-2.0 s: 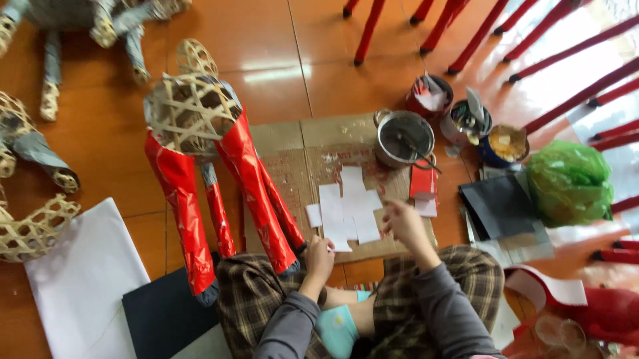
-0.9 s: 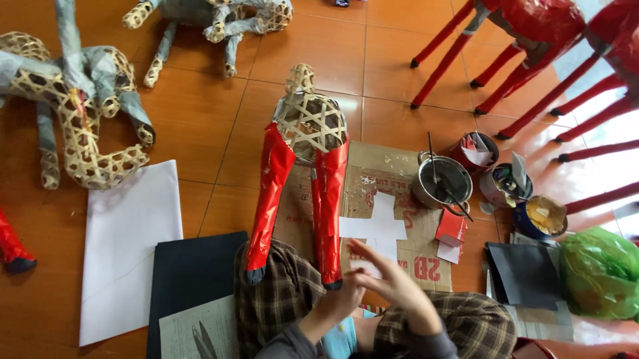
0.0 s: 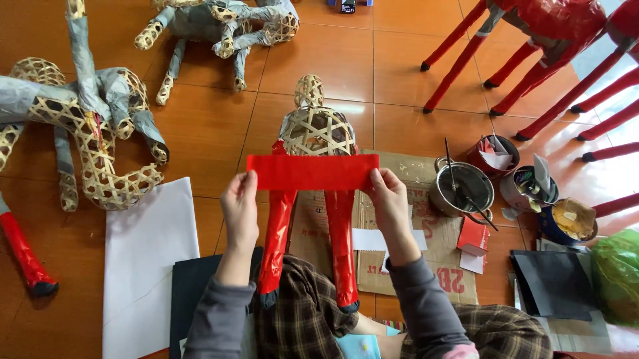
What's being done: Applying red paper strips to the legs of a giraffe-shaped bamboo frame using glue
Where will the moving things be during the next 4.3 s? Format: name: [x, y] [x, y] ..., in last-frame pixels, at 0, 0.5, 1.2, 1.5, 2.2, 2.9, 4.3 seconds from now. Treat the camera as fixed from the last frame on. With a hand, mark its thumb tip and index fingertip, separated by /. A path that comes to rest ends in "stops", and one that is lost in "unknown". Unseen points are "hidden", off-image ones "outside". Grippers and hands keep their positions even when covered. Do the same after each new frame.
bamboo giraffe frame with red legs: [316, 148] [316, 148] [306, 150] [305, 148] [296, 146] [291, 148] [291, 148]
red paper strip with white back: [313, 172] [312, 171] [305, 171] [303, 171] [296, 168] stops
red paper strip with white back: [375, 239] [375, 239] [375, 239] [375, 239] [375, 239] [409, 228] [413, 227]
left hand: [255, 173]/[262, 178] [264, 162]/[271, 170] [270, 153]/[281, 163] [267, 153]/[279, 164] [248, 164]/[265, 166] [378, 268]/[378, 266] [370, 254]/[363, 241]
right hand: [374, 171]/[365, 178] [362, 169]/[357, 177] [347, 166]/[345, 174] [357, 171]/[353, 159] [343, 170]/[333, 168] [423, 237]/[416, 233] [457, 155]/[451, 158]

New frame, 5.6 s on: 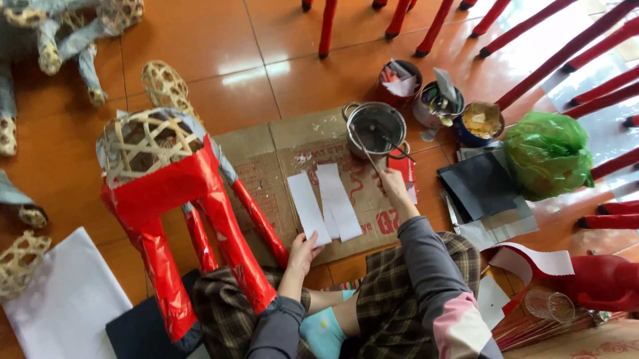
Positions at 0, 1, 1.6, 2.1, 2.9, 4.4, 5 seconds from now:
red paper strip with white back: [309, 207] [301, 210] [299, 208] [300, 208] [303, 208] [316, 261] [246, 322]
thin glue brush stick: [369, 158] [323, 248] [333, 249] [299, 192] [301, 185] [389, 162] [389, 162]
left hand: [316, 231]/[310, 231] [312, 243]/[316, 255] [317, 256]/[312, 241] [325, 260]/[312, 242] [326, 260]/[313, 243] [317, 281]/[319, 280] [193, 350]/[195, 338]
right hand: [379, 172]/[373, 176] [351, 267]/[338, 256] [358, 276]/[350, 261] [319, 213]/[313, 207] [324, 208]/[315, 201] [329, 243]/[317, 236] [284, 310]/[274, 303]

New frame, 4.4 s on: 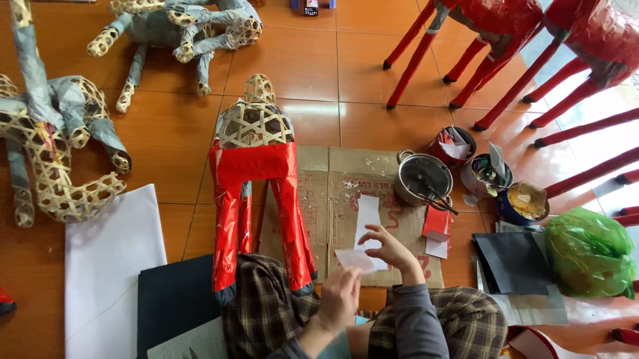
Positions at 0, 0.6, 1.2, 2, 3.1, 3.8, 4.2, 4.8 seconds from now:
red paper strip with white back: [357, 260] [317, 270] [250, 131] [254, 147] stops
left hand: [359, 274]/[360, 274] [274, 269]/[278, 260] [176, 144]/[160, 116] [199, 157]/[202, 138] [205, 156]/[219, 148] [204, 147]/[216, 141] [181, 169]/[170, 160] [353, 284]/[359, 278]
right hand: [367, 255]/[358, 245] [329, 283]/[323, 274] [301, 125]/[300, 125] [293, 141]/[292, 129] [285, 144]/[283, 134] [285, 146]/[272, 148] [302, 168]/[307, 152] [366, 257]/[362, 243]

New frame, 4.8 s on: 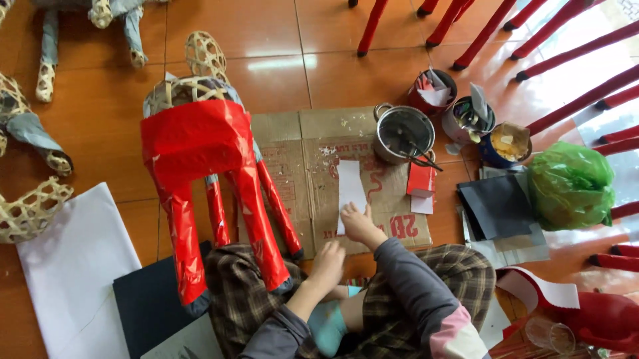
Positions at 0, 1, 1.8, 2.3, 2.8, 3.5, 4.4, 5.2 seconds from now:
red paper strip with white back: [351, 194] [334, 204] [322, 208] [324, 208] [324, 205] stops
thin glue brush stick: [414, 160] [414, 160] [407, 150] [395, 159] [391, 162] [316, 184] [360, 241] [322, 184]
left hand: [338, 258]/[343, 250] [335, 221]/[325, 221] [324, 226]/[320, 226] [325, 233]/[317, 224] [318, 232]/[315, 215] [322, 225]/[320, 230] [321, 235]/[322, 228] [352, 260]/[337, 239]
right hand: [349, 226]/[343, 213] [334, 227]/[339, 203] [385, 159]/[382, 160] [402, 181]/[402, 179] [398, 173]/[391, 174] [341, 203]/[330, 195] [387, 252]/[378, 251] [342, 203]/[336, 195]

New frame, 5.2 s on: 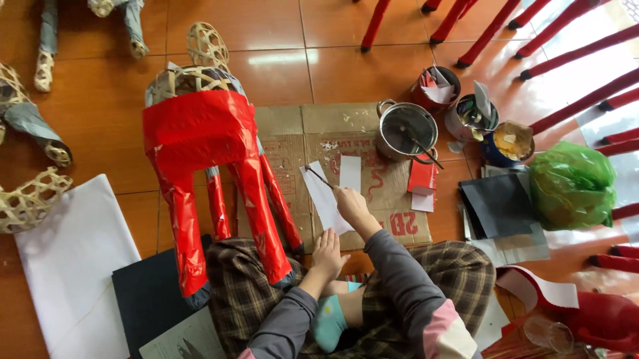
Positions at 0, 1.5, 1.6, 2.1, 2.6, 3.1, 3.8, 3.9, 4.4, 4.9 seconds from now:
red paper strip with white back: [324, 197] [322, 197] [322, 197] [319, 192] [348, 228] [296, 250] [163, 97] [172, 98] [180, 99] [182, 99]
thin glue brush stick: [321, 178] [337, 171] [336, 166] [415, 160] stops
left hand: [351, 255]/[336, 235] [349, 257]/[335, 235] [349, 256]/[335, 235] [327, 222]/[326, 220] [338, 252]/[337, 249] [229, 308]/[223, 303] [74, 124]/[57, 81] [94, 125]/[90, 90] [124, 122]/[126, 98] [128, 122]/[140, 107]
right hand: [342, 198]/[335, 191] [357, 182]/[358, 184] [356, 177]/[357, 178] [402, 157]/[399, 154] [360, 227]/[344, 219] [331, 216]/[328, 215] [240, 81]/[243, 98] [243, 86]/[245, 100] [241, 101]/[228, 76] [237, 103]/[225, 80]

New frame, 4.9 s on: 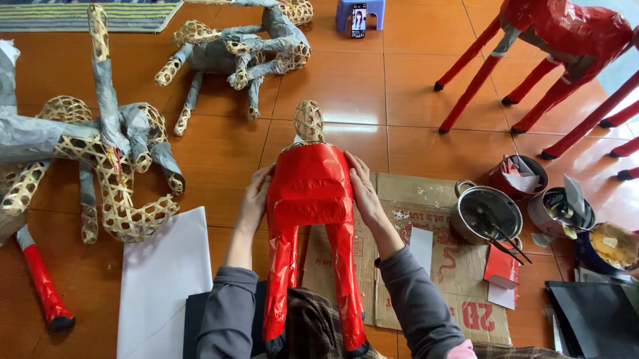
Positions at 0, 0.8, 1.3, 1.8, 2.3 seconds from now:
left hand: [268, 175]/[275, 164] [255, 177]/[266, 167] [234, 204]/[245, 193] [244, 170]/[257, 159] [241, 169]/[253, 158]
right hand: [353, 172]/[346, 152] [343, 158]/[341, 154] [344, 166]/[343, 145] [353, 161]/[342, 147] [361, 169]/[352, 155]

